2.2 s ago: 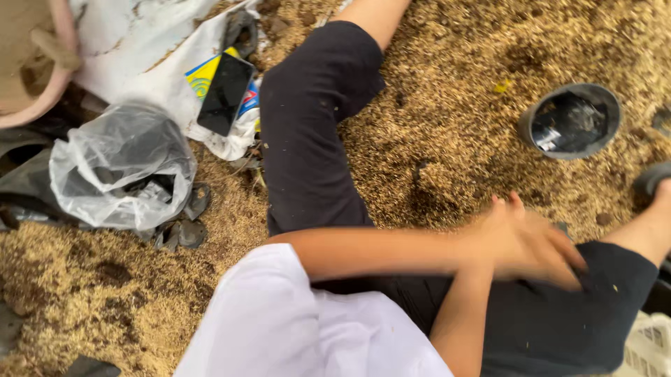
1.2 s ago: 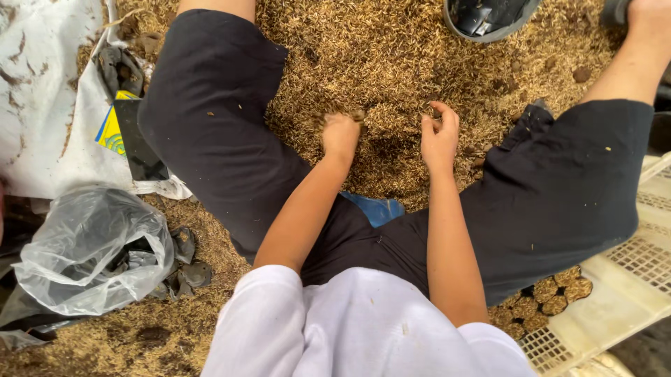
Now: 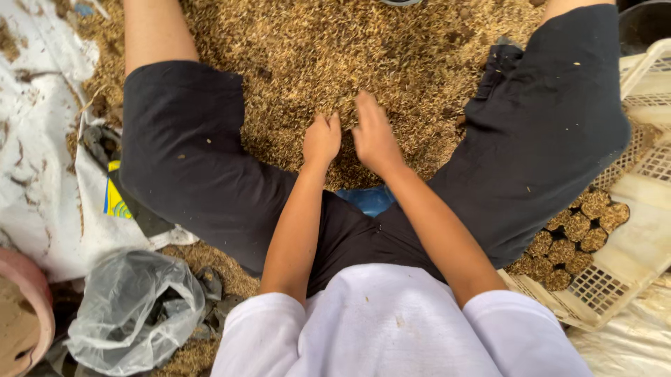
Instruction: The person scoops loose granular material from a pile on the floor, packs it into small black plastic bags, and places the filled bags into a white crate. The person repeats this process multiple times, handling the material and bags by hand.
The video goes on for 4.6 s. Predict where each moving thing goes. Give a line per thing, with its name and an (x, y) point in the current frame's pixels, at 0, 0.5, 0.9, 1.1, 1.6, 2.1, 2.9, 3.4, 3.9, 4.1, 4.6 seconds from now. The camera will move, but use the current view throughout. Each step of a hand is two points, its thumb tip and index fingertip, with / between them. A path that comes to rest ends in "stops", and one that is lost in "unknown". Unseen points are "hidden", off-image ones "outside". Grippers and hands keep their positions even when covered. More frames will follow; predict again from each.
small black plastic bag filled with rice husk mix: (346, 126) (350, 129) (329, 138) (332, 119) (384, 77) (550, 164) (556, 163) (582, 134) (572, 126) stops
left hand: (335, 110)/(329, 121) (332, 122)/(328, 128) (318, 123)/(316, 126) (316, 107)/(306, 100) (272, 92)/(289, 91) (281, 102)/(290, 101) (280, 113)/(287, 114) (284, 120)/(289, 120) (288, 125)/(291, 125) (291, 125)/(293, 125) (299, 125)/(299, 123)
right hand: (357, 128)/(362, 95) (364, 140)/(351, 113) (346, 140)/(329, 104) (332, 112)/(346, 82) (414, 60)/(403, 57) (570, 149)/(559, 155) (573, 154)/(560, 160) (608, 128)/(594, 130) (572, 148)/(554, 159) (500, 158)/(500, 152) (475, 167)/(474, 158)

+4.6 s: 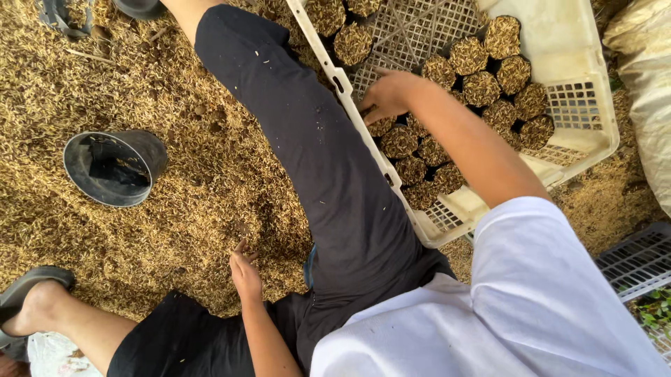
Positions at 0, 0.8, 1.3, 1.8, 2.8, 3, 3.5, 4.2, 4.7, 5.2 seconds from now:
small black plastic bag filled with rice husk mix: (364, 5) outside (399, 62) (372, 84) (369, 84) (369, 84) (369, 84) hidden hidden hidden
black plastic pot holding empty bags: (113, 167) (113, 167) (113, 167) (113, 167) (113, 167) (113, 167) (113, 167) (113, 167) (113, 167) (120, 141)
left hand: (235, 251)/(242, 240) (237, 253)/(245, 242) (236, 251)/(246, 240) (237, 250)/(247, 239) (238, 250)/(247, 241) (238, 251)/(247, 241) (237, 245)/(246, 236) (249, 240)/(242, 236) (232, 220)/(224, 219) (225, 219)/(202, 241)
right hand: (361, 120)/(359, 107) outside (401, 41)/(403, 48) (369, 81)/(389, 79) (464, 23)/(476, 32) (489, 31)/(501, 45) (384, 94)/(394, 93) outside/(382, 10) (226, 179)/(220, 167) (159, 127)/(171, 109)

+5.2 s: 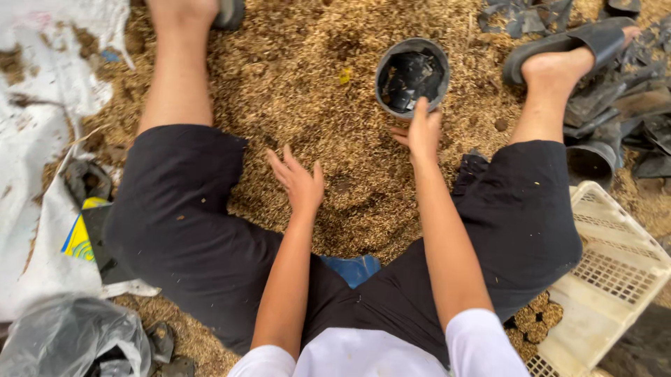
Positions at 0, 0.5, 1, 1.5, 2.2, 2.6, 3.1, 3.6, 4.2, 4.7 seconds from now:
black plastic pot holding empty bags: (412, 78) (518, 127) stops
left hand: (317, 162)/(281, 145) (304, 169)/(275, 157) (321, 246)/(307, 247) (239, 189)/(216, 206) (281, 152)/(265, 132) (232, 132)/(182, 125) (215, 100)/(188, 93) (215, 38)/(183, 22) (227, 35)/(194, 15) (245, 49)/(215, 29)
right hand: (419, 100)/(421, 99) (517, 121)/(494, 118) (348, 215)/(361, 232) (412, 177)/(427, 178) (413, 157)/(424, 144) (436, 142)/(462, 140) (454, 159)/(470, 152) (400, 158)/(424, 145) (421, 159)/(415, 156) (394, 160)/(380, 161)

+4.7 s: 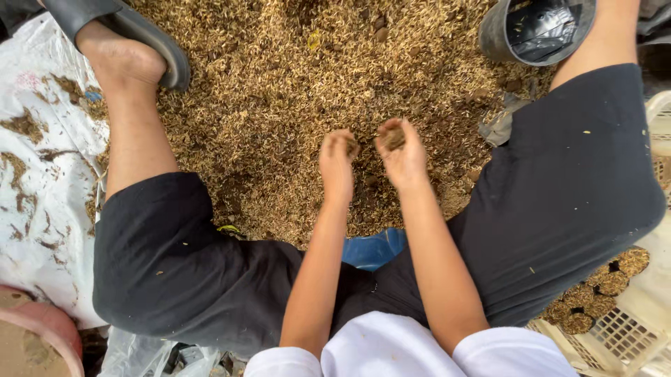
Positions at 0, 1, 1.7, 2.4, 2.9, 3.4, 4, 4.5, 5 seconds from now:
left hand: (204, 43)/(167, 33) (356, 173)/(348, 141) (351, 67)/(332, 36) (275, 134)/(289, 135) (300, 144)/(304, 145) outside (329, 96)/(324, 89) (303, 120)/(305, 112) (335, 137)/(335, 121)
right hand: (402, 115)/(386, 121) (354, 128)/(350, 134) (472, 99)/(477, 87) (365, 28)/(377, 29) (367, 36)/(374, 27) outside (335, 93)/(345, 76) (354, 101)/(359, 96) (353, 124)/(344, 122)

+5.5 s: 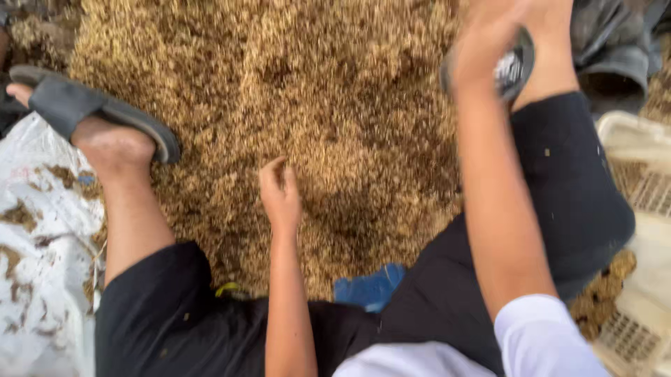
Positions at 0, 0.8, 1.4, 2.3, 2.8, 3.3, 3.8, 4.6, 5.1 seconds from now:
left hand: (290, 164)/(283, 156) (306, 134)/(303, 136) (302, 182)/(310, 160) (338, 141)/(335, 130) (278, 108)/(248, 98) (333, 109)/(328, 97) (205, 169)/(193, 160) (355, 258)/(338, 271) (316, 242)/(304, 243)
right hand: (433, 7)/outside (354, 131)/(358, 129) (357, 155)/(339, 158) (377, 137)/(365, 142) (359, 155)/(366, 148) (373, 58)/(357, 59) (400, 110)/(400, 88) (424, 190)/(432, 196) (357, 235)/(343, 228)

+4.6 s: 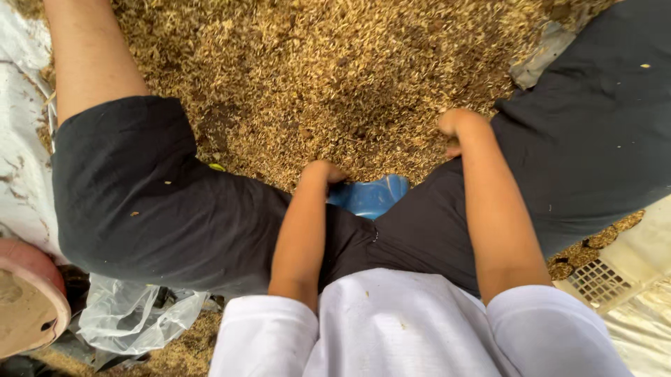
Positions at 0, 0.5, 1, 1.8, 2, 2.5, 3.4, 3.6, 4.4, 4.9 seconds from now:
left hand: (353, 169)/(331, 179) (314, 144)/(300, 143) (297, 131)/(292, 121) (308, 142)/(305, 142) (321, 146)/(309, 144) (361, 121)/(362, 96) (337, 117)/(330, 132) (332, 105)/(324, 108) (190, 95)/(187, 131) (204, 7)/(165, 2)
right hand: (447, 108)/(454, 117) (361, 144)/(348, 133) (351, 144)/(355, 136) (357, 157)/(345, 154) (360, 151)/(349, 146) (396, 50)/(373, 59) (400, 79)/(402, 101) (369, 82)/(380, 93) outside outside

